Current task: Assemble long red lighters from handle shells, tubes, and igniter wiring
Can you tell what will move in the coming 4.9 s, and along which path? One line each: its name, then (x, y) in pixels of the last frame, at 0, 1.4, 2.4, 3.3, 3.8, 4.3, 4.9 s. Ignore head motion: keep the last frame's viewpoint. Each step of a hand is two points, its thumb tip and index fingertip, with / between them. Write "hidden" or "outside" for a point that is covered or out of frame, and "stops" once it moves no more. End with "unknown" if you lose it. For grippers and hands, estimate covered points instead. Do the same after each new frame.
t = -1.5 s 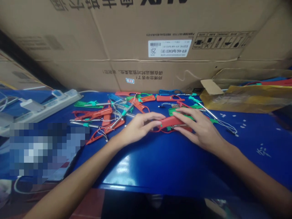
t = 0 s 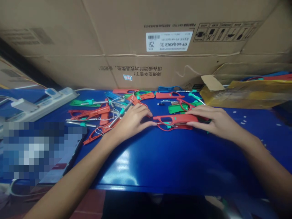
long red lighter with metal tube: (163, 126) (163, 125) (161, 123) (161, 127) (170, 113) (171, 117) (168, 116)
red handle shell cover: (177, 120) (175, 125) (173, 124) (174, 129) (182, 119) stops
left hand: (158, 125)/(153, 118) (158, 125)/(156, 124) (156, 122)/(155, 122) (164, 130)/(169, 127) (164, 121)/(162, 124) (145, 98)/(144, 99) (158, 110)/(161, 109)
right hand: (189, 123)/(185, 115) (184, 129)/(179, 122) (180, 129)/(173, 120) (172, 134)/(173, 130) (177, 122)/(188, 132) (181, 125)/(194, 132) (178, 126)/(190, 132)

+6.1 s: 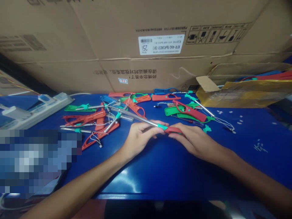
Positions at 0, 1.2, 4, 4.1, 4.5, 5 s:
long red lighter with metal tube: (169, 129) (154, 119) (151, 122) (151, 121) (139, 114) (137, 111)
red handle shell cover: (176, 130) (168, 122) (149, 137) (149, 137) (143, 128) (142, 124)
left hand: (163, 128)/(166, 129) (159, 121)/(168, 120) (159, 118)/(165, 126) (159, 117)/(165, 126) (149, 112)/(152, 116) (144, 112)/(144, 108)
right hand: (171, 135)/(167, 133) (174, 129)/(168, 118) unknown

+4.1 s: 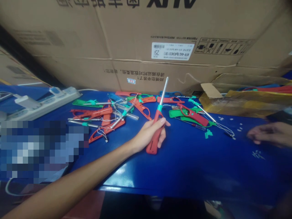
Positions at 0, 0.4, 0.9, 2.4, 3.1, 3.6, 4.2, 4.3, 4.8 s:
long red lighter with metal tube: (157, 120) (147, 113) (145, 110) (146, 113) (149, 110) (147, 109) (158, 108) (159, 108) (160, 112)
red handle shell cover: (155, 135) (150, 127) (148, 123) (149, 122) (154, 120) (148, 119) (154, 119) (155, 118) (157, 122)
small screwdriver: (196, 125) (196, 125) (196, 125) (196, 125) (196, 125) (197, 125) (198, 124) (202, 123) (185, 136)
left hand: (166, 117)/(170, 126) (156, 112)/(158, 116) (152, 112)/(151, 108) (150, 108)/(151, 109) (165, 117)/(162, 113) (155, 108)/(155, 112) (155, 112)/(162, 120) (157, 116)/(161, 120) (159, 117)/(160, 125)

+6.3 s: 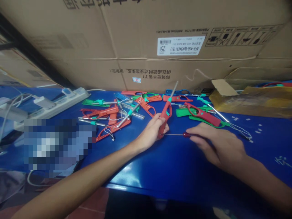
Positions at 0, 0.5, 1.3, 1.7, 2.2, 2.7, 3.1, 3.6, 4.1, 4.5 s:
small screwdriver: (186, 135) (185, 139) (187, 139) (186, 137) (187, 137) (187, 143) (188, 140) (188, 140) stops
right hand: (192, 138)/(185, 135) (186, 142)/(188, 140) (190, 142)/(190, 140) (189, 142)/(185, 141) (189, 141)/(191, 141) (187, 146)/(192, 148) (186, 144)/(188, 143) (189, 144)/(192, 143) (189, 142)/(196, 142) (187, 142)/(195, 140)

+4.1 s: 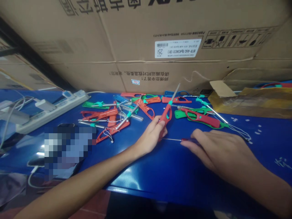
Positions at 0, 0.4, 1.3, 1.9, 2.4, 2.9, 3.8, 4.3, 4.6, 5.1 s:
long red lighter with metal tube: (166, 113) (166, 113) (166, 114) (166, 114) (166, 113) (165, 113) (165, 113) (163, 111) (163, 110) (158, 109)
red handle shell cover: (163, 123) (164, 123) (164, 124) (163, 123) (163, 122) (162, 122) (162, 121) (160, 120) (160, 119) (157, 117)
small screwdriver: (185, 141) (184, 140) (183, 144) (182, 141) (183, 140) (182, 142) (182, 141) (180, 141) stops
left hand: (166, 120)/(166, 126) (166, 120)/(166, 127) (166, 120)/(166, 127) (166, 120)/(166, 127) (165, 119)/(166, 126) (165, 120)/(165, 127) (164, 119)/(166, 124) (162, 118)/(165, 122) (162, 118)/(165, 120) (158, 116)/(161, 119)
right hand: (185, 144)/(193, 144) (184, 144)/(192, 142) (180, 144)/(184, 143) (183, 143)/(181, 138) (181, 145)/(183, 142) (182, 147)/(180, 144) (189, 143)/(184, 144) (183, 145)/(180, 143) (180, 146)/(180, 142) (180, 143)/(177, 141)

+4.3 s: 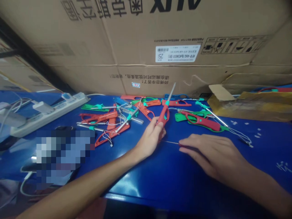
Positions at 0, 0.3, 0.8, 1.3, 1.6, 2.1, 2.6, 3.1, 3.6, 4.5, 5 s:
long red lighter with metal tube: (164, 114) (164, 113) (159, 112) (157, 111) (156, 111) (149, 104) (157, 116) (183, 118) (186, 120) (240, 101) (270, 91)
red handle shell cover: (162, 123) (161, 122) (157, 120) (155, 119) (154, 119) (149, 112) (165, 123) (189, 124) (193, 125) (254, 101) (288, 88)
small screwdriver: (182, 145) (181, 145) (180, 145) (178, 143) (178, 142) (182, 129) (178, 125) (175, 122) stops
left hand: (164, 121)/(166, 125) (163, 121)/(166, 123) (159, 119)/(162, 122) (157, 120)/(160, 121) (156, 120)/(157, 116) (149, 114)/(153, 111) (172, 126)/(164, 117) (171, 132)/(173, 127) (173, 139)/(177, 133) (175, 144)/(179, 135) (175, 144)/(179, 135)
right hand: (185, 149)/(182, 147) (182, 150)/(182, 146) (183, 147)/(179, 145) (178, 141)/(176, 147) (176, 137)/(182, 152) (180, 129)/(175, 131) (173, 134)/(172, 116) (181, 125)/(184, 126) (186, 124)/(192, 135) unknown

